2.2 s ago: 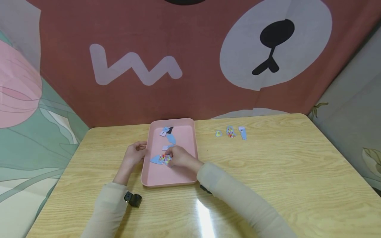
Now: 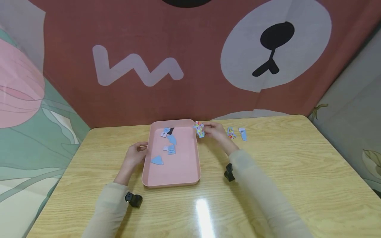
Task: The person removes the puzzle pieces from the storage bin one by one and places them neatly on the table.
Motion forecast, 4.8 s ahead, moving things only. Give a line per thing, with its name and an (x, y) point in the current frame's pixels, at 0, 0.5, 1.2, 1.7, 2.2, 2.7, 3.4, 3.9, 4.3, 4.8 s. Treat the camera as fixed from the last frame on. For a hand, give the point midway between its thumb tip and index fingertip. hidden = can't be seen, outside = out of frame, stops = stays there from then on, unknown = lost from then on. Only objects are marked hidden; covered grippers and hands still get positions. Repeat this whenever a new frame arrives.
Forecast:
multicolored patterned puzzle piece: (199, 129) (215, 126) (238, 124) (250, 126) (253, 130) stops
right hand: (204, 127) (218, 123) (243, 122) (256, 126) (259, 129) (261, 130) (261, 130) (261, 130) (245, 123) (211, 128)

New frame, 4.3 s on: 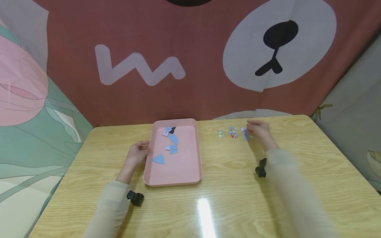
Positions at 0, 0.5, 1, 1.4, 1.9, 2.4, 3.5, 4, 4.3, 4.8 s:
blue triangular puzzle piece: (159, 159) (159, 159) (159, 159) (159, 159) (159, 159) (159, 159) (159, 159) (160, 161) (162, 161) (169, 154)
right hand: (247, 123) (213, 128) (186, 141) (175, 148) (168, 155) (167, 156) (163, 160) (164, 162) (166, 160) (172, 152)

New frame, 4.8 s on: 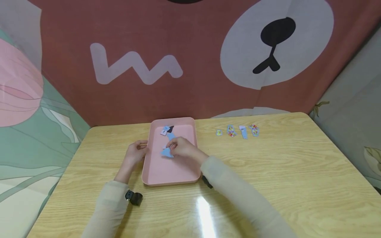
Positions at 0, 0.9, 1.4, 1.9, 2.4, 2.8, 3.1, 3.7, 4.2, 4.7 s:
blue triangular puzzle piece: (167, 153) (194, 130) (212, 125) (232, 123) (247, 123) (257, 124) (261, 126) (264, 129) stops
right hand: (170, 151) (199, 128) (218, 123) (237, 120) (253, 121) (263, 122) (265, 124) (268, 129) stops

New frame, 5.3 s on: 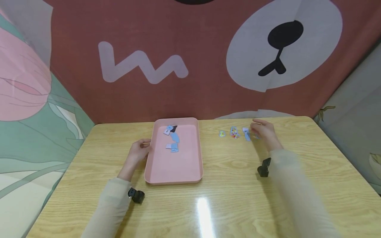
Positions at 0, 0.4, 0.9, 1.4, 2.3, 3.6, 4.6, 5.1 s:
pink and blue puzzle piece: (171, 146) (171, 146) (171, 146) (171, 146) (171, 146) (173, 144) (194, 133) (208, 134)
right hand: (254, 122) (221, 122) (195, 130) (182, 136) (176, 143) (176, 144) (195, 132) (209, 131)

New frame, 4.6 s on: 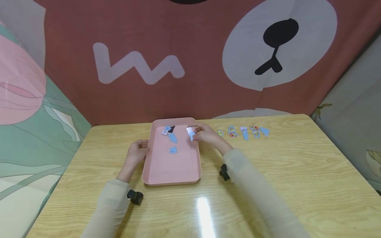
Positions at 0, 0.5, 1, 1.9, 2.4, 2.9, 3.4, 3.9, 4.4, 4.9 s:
pink and blue puzzle piece: (191, 134) (205, 134) (214, 137) (223, 142) stops
right hand: (192, 132) (206, 131) (216, 134) (226, 140) (226, 141) (225, 140) (206, 133) (187, 137) (178, 145) (176, 148)

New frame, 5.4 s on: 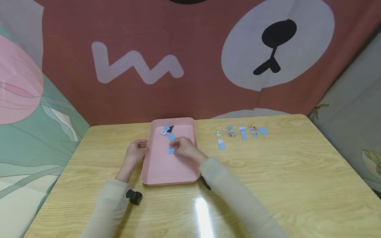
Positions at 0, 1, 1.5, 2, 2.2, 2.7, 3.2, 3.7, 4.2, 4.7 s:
small blue square puzzle piece: (171, 151) (173, 152) (174, 146) (190, 136) (198, 134) (215, 134) (226, 137) (231, 141) (234, 143) (234, 144)
right hand: (173, 150) (174, 152) (178, 144) (193, 134) (201, 131) (219, 132) (230, 135) (235, 139) (238, 141) (238, 143)

